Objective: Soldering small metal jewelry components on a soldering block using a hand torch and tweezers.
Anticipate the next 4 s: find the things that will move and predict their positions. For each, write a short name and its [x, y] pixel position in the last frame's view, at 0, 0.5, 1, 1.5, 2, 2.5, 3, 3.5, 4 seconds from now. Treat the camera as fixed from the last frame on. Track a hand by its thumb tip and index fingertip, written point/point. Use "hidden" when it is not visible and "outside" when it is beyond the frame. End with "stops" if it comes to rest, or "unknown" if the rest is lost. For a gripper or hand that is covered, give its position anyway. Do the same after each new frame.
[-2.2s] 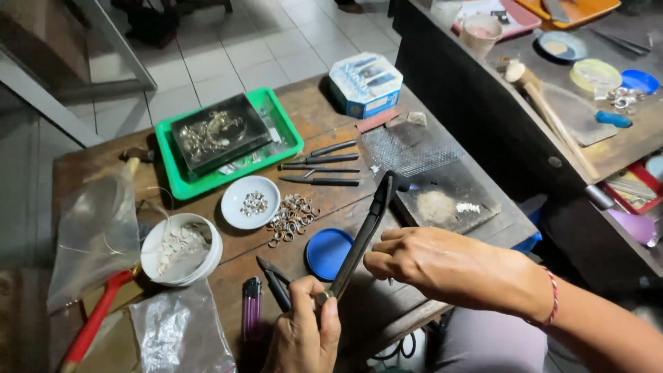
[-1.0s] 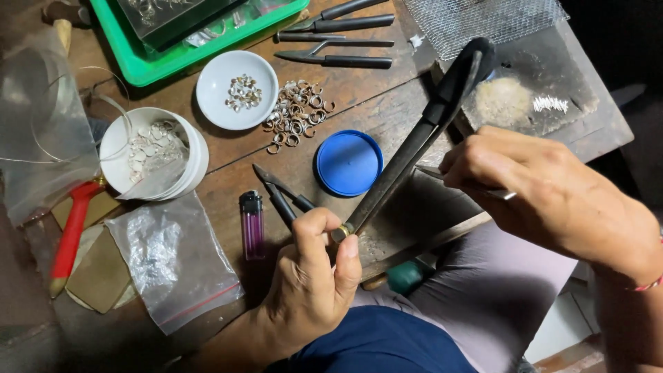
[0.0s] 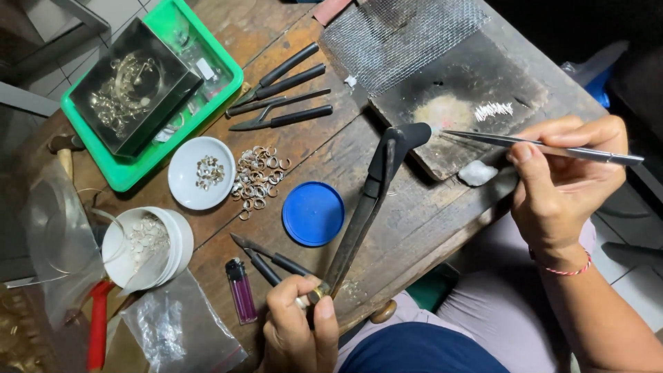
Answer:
black hand torch: [367, 205] [356, 209] [327, 200] [318, 203] [358, 208] [369, 207] [350, 209] [341, 212] [355, 217]
steel tweezers: [543, 147] [543, 147] [540, 153] [530, 87] [550, 161] [552, 159] [583, 169] [573, 171] [551, 177]
left hand: [320, 303]/[313, 288] [319, 306]/[302, 290] [302, 301]/[287, 290] [298, 306]/[284, 293] [322, 304]/[307, 289] [324, 303]/[309, 288] [317, 299]/[299, 287] [311, 298]/[291, 290] [308, 308]/[302, 295]
right hand: [521, 139]/[562, 146] [519, 138]/[561, 143] [510, 143]/[549, 147] [503, 101]/[510, 98] [526, 152]/[557, 162] [527, 149]/[558, 160] [561, 165]/[589, 169] [549, 169]/[578, 170] [533, 169]/[562, 178]

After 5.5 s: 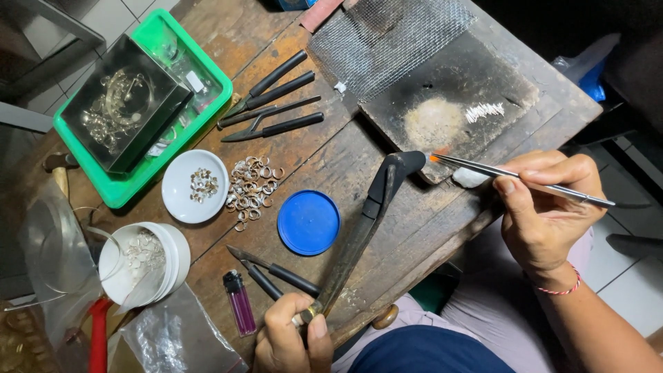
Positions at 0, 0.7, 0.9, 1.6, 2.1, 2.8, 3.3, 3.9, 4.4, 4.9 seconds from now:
black hand torch: [365, 226] [356, 224] [347, 224] [337, 216] [348, 215] [362, 215] [362, 215] [356, 215] [323, 224] [365, 218]
steel tweezers: [523, 179] [525, 178] [532, 174] [600, 134] [546, 150] [507, 164] [509, 164] [511, 164] [617, 131] [534, 161]
left hand: [315, 316]/[310, 303] [309, 322]/[299, 305] [305, 319]/[290, 305] [307, 315]/[284, 297] [308, 323]/[300, 298] [314, 316]/[312, 298] [317, 314]/[313, 301] [312, 314]/[306, 300] [304, 314]/[289, 305] [318, 311]/[311, 296]
right hand: [505, 174]/[532, 181] [506, 174]/[535, 179] [515, 169]/[545, 175] [571, 126]/[615, 131] [526, 142]/[569, 145] [491, 158]/[527, 167] [490, 157]/[526, 166] [492, 157]/[526, 165] [594, 118]/[652, 126] [513, 157]/[557, 162]

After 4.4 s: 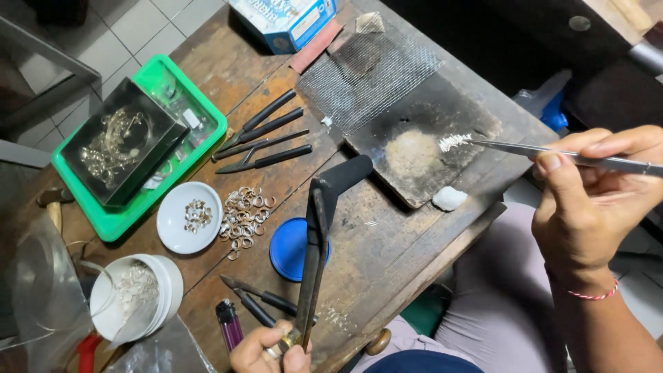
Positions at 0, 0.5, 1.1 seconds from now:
black hand torch: [315, 249] [354, 241] [360, 237]
steel tweezers: [568, 156] [503, 184] [502, 185]
left hand: [298, 340]/[282, 332] [311, 335]/[304, 320] [320, 330]/[312, 317]
right hand: [548, 146]/[595, 152] [485, 180]/[522, 184] [484, 183]/[521, 185]

